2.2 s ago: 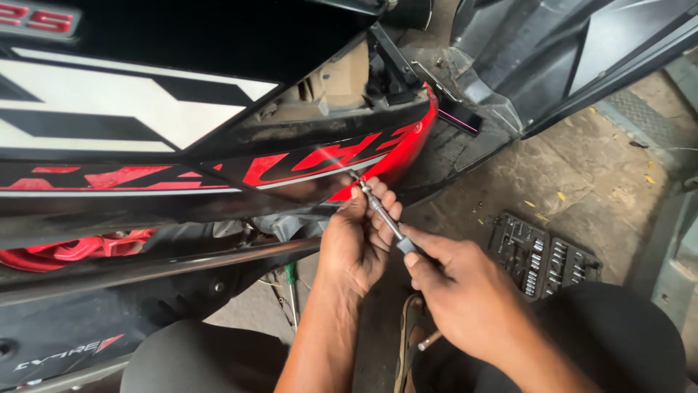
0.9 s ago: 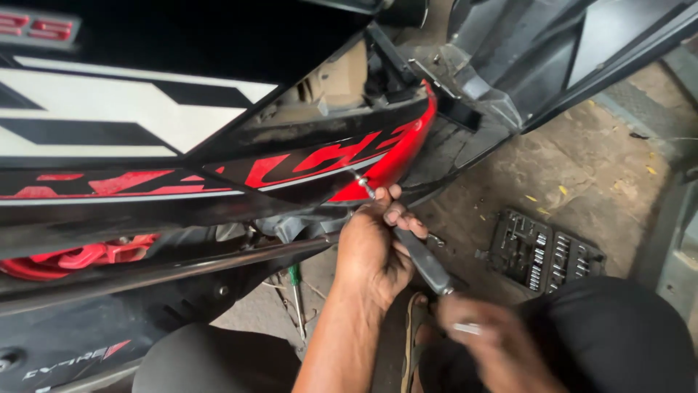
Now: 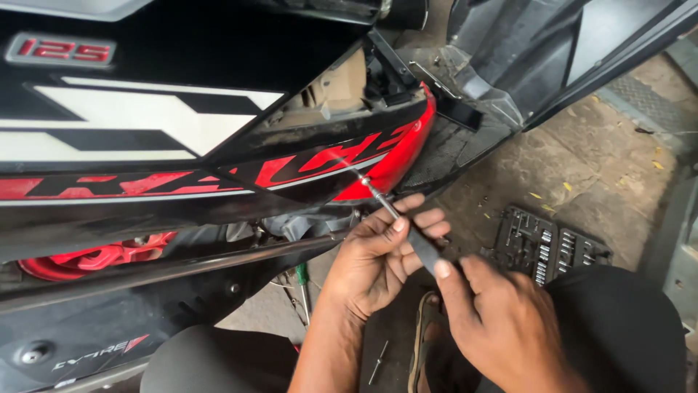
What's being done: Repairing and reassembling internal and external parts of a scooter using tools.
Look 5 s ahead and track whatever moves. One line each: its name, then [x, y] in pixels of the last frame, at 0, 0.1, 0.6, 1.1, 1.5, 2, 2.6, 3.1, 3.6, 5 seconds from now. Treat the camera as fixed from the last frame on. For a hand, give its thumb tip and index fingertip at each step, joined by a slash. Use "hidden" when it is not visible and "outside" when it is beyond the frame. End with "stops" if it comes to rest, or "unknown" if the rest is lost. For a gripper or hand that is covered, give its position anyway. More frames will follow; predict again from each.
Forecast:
grey-handled screwdriver: [416, 239] [411, 233] [403, 229] [406, 230] [404, 231] [407, 228] [402, 226] [410, 226] [398, 225] hidden
small silver screw: [364, 181] [360, 183] [355, 181] [355, 176] [353, 178] [357, 177] [348, 180] [354, 178] [346, 178] hidden
left hand: [399, 217]/[419, 198] [398, 215]/[415, 205] [385, 219]/[404, 220] [389, 210]/[404, 223] [387, 212]/[400, 220] [397, 196]/[418, 205] [394, 195]/[408, 198] [388, 211]/[407, 209] [397, 205]/[393, 226] unknown
right hand: [449, 275]/[461, 277] [436, 274]/[457, 251] [417, 272]/[429, 231] [417, 269]/[433, 234] [419, 271]/[430, 225] [424, 270]/[435, 236] [415, 259]/[443, 256] [416, 267]/[442, 217] [404, 264]/[426, 211] [512, 353]/[507, 341]

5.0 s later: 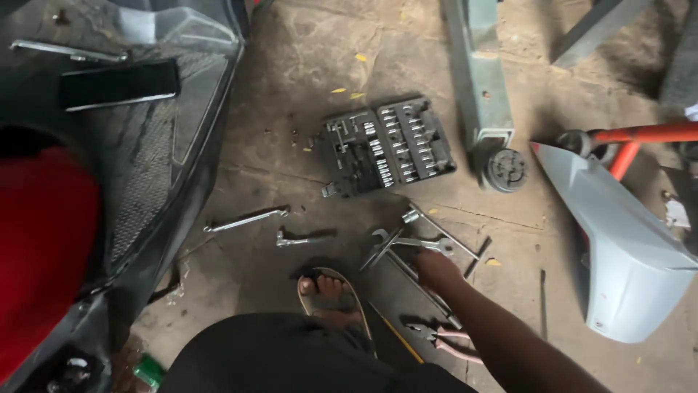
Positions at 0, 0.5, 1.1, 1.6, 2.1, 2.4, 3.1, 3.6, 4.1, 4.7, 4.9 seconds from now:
right hand: [421, 272]/[411, 262] [359, 228]/[360, 227] unknown

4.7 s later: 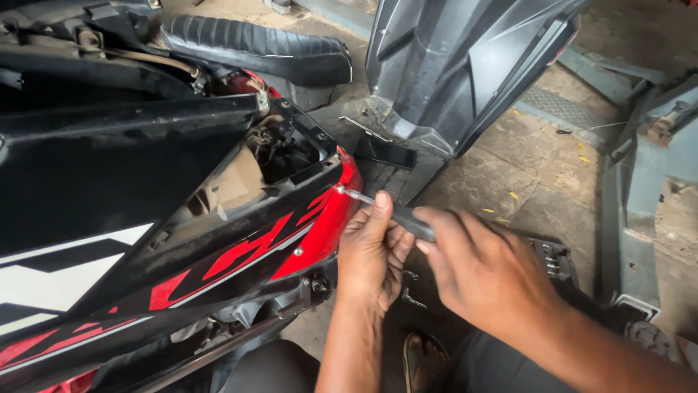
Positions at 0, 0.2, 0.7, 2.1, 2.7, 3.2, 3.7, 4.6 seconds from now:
grey-handled screwdriver: [399, 214] [403, 215] [400, 214] [398, 200] [402, 194] [411, 207] [401, 200] [402, 204]
small silver screw: [340, 189] [343, 190] [339, 187] [343, 184] [353, 191] [363, 197] [347, 192] [353, 199]
left hand: [377, 204]/[390, 214] [383, 200]/[397, 188] [379, 206]/[389, 205] [377, 195]/[367, 181] [382, 143]/[365, 131] [349, 169]/[338, 161] [349, 173]/[342, 171] [350, 175]/[345, 173]
right hand: [418, 244]/[427, 209] [434, 229]/[463, 234] [415, 243]/[428, 200] [420, 225]/[417, 196] [420, 191]/[418, 205] [420, 224]/[423, 202] [418, 199]/[435, 214] [424, 219]/[423, 191]

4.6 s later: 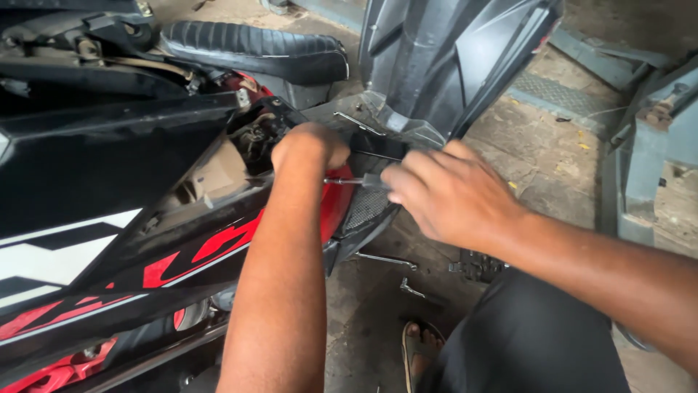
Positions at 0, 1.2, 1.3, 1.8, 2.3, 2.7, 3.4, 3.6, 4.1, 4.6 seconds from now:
small silver screw: [326, 180] hidden hidden hidden hidden hidden hidden hidden [318, 173] [316, 168]
left hand: [333, 162]/[330, 162] [328, 157]/[328, 159] [328, 157]/[328, 160] [328, 155]/[332, 146] [333, 157]/[338, 154] [330, 159]/[339, 150] [330, 157]/[335, 150] [327, 158]/[332, 152] [330, 184]/[338, 209] [357, 173]/[374, 149]
right hand: [392, 194]/[394, 170] [389, 183]/[411, 174] [401, 159]/[422, 192] [373, 200]/[378, 173] [400, 180]/[416, 205] [407, 180]/[407, 188] [382, 187]/[381, 170] [369, 174]/[382, 200] [368, 181]/[377, 176] [358, 168]/[384, 176]

